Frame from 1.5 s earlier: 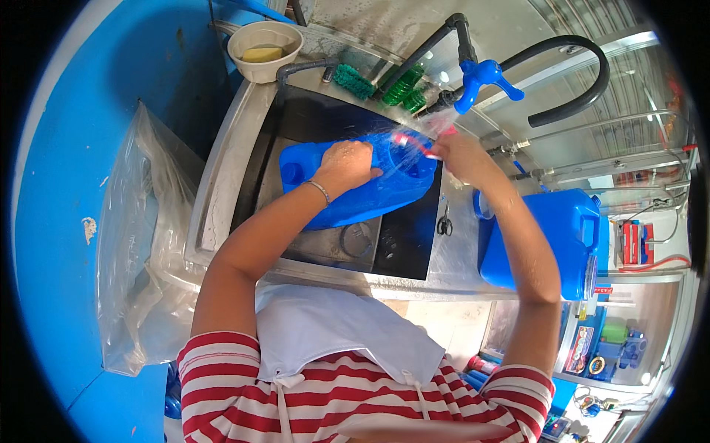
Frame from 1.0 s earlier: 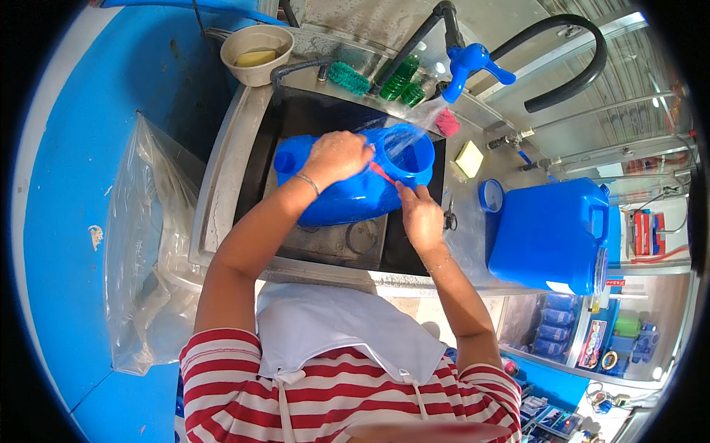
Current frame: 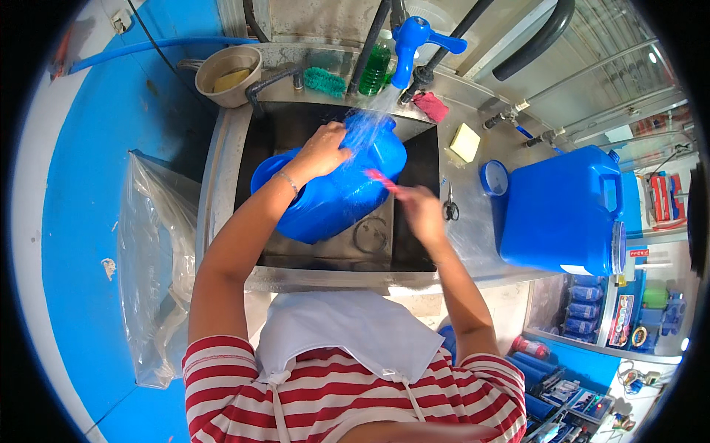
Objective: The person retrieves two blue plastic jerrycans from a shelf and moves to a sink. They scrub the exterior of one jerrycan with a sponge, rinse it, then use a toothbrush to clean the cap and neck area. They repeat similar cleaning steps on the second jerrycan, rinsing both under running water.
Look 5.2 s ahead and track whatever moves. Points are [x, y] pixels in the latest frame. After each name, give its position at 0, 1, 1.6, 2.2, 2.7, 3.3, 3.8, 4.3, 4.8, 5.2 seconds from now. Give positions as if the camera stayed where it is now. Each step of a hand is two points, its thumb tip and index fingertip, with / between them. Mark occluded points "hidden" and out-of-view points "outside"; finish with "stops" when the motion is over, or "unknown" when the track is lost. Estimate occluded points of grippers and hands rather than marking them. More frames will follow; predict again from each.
blue plastic jerrycan: [333, 186] [312, 183] [295, 176] [299, 173] [317, 177] [305, 166] [306, 217] [306, 230] [307, 231] [312, 223]
red and white toothbrush: [386, 183] [477, 227] stops
yellow and green sponge: [465, 143] [329, 153] [344, 142] [352, 149] [365, 116] [328, 176] [374, 178] stops
left hand: [347, 151]/[341, 135] [326, 136]/[310, 129] [267, 129]/[258, 141] [267, 128]/[257, 137] [338, 140]/[324, 130] [298, 175]/[285, 161] [258, 250]/[264, 233] [252, 263]/[258, 248] [257, 259]/[262, 245] [268, 246]/[270, 231]
right hand: [403, 197]/[400, 191] [330, 186]/[324, 172] [334, 167]/[337, 153] [343, 138]/[342, 128] [375, 127]/[367, 120] [331, 192]/[332, 170] [374, 190]/[370, 179] [362, 188]/[363, 190] [372, 203]/[373, 211] [371, 168]/[373, 173]

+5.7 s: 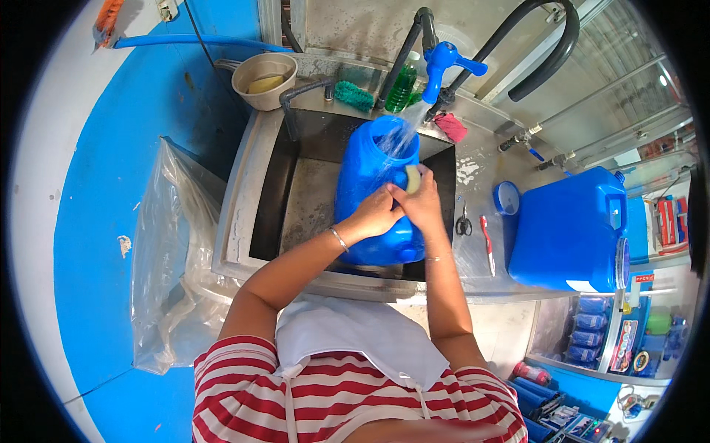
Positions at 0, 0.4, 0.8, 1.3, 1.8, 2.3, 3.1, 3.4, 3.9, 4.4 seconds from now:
blue plastic jerrycan: [377, 194] [383, 214] [429, 211] [446, 214] [449, 224] [453, 229] [451, 229] [441, 223] [408, 209] [377, 210]
yellow and green sponge: [413, 179] [415, 199] [520, 221] [542, 188] [385, 150] [397, 149] [381, 138] [460, 113] [493, 161] [493, 161]
left hand: [400, 208]/[393, 193] [330, 179]/[326, 171] [346, 158]/[347, 157] [391, 148]/[385, 145] [385, 157]/[386, 140] [391, 157]/[387, 128] [387, 148]/[390, 144] [392, 146]/[383, 147] [352, 138]/[341, 142] [320, 127]/[315, 126]
right hand: [390, 190]/[419, 167] [417, 224]/[414, 201] [503, 224]/[509, 202] [521, 192]/[547, 181] [372, 161]/[373, 139] [388, 141]/[394, 139] [379, 137]/[382, 119] [466, 109]/[477, 95] [482, 222]/[481, 220] [470, 215]/[458, 224]

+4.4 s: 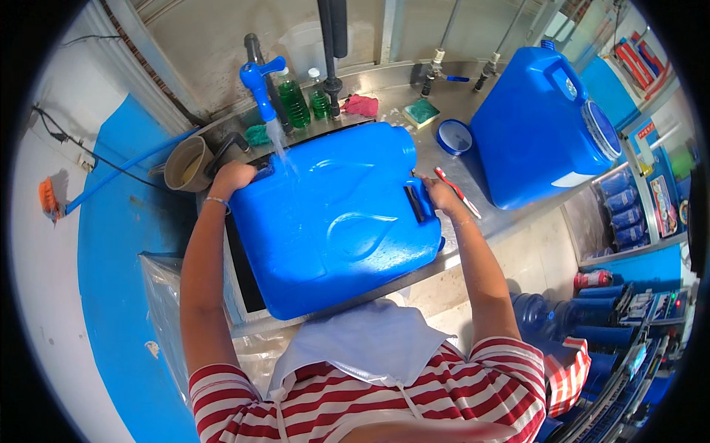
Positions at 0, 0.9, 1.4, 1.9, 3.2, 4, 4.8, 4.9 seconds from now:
blue plastic jerrycan: [333, 219] [364, 228] [362, 229] [368, 230] [385, 230] [385, 229] [396, 231] [397, 232]
red and white toothbrush: [457, 192] [318, 159] [297, 170] [297, 162] [316, 160] [316, 160] [296, 180] [297, 177]
left hand: [248, 178]/[246, 179] [282, 188]/[293, 180] [289, 193]/[294, 177] [295, 186]/[298, 174] [304, 184]/[314, 173] [308, 186]/[312, 176] [309, 189]/[302, 175] [309, 189]/[304, 175]
right hand: [421, 174]/[419, 188] [346, 152]/[338, 144] [311, 156]/[310, 152] [313, 157]/[311, 154] [334, 149]/[330, 147] [333, 150]/[331, 148] [314, 165]/[320, 166] [309, 165]/[316, 166]

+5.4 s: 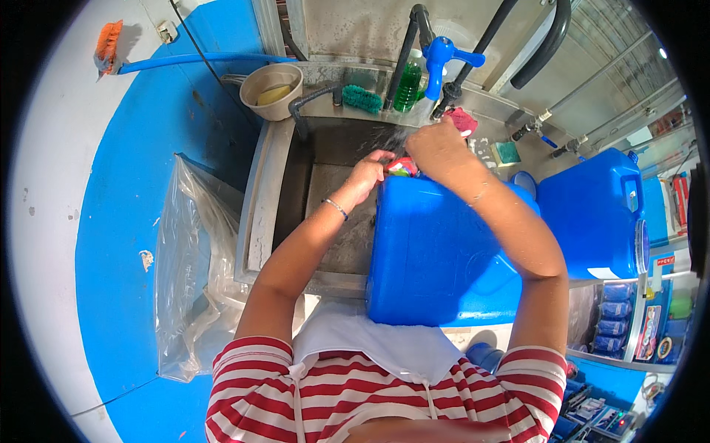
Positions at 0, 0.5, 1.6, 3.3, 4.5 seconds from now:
blue plastic jerrycan: [448, 248] [449, 248] [441, 251] [447, 245] [472, 187]
red and white toothbrush: [408, 163] [420, 165] [422, 165] [507, 140] hidden
left hand: [383, 176]/[395, 157] [389, 166]/[397, 163] [398, 154]/[400, 170] [390, 165]/[393, 163] [380, 148]/[368, 134]
right hand: [416, 156]/[418, 155] [427, 162]/[424, 158] [430, 162]/[426, 158] [443, 155]/[439, 151] [525, 243]/[526, 240]

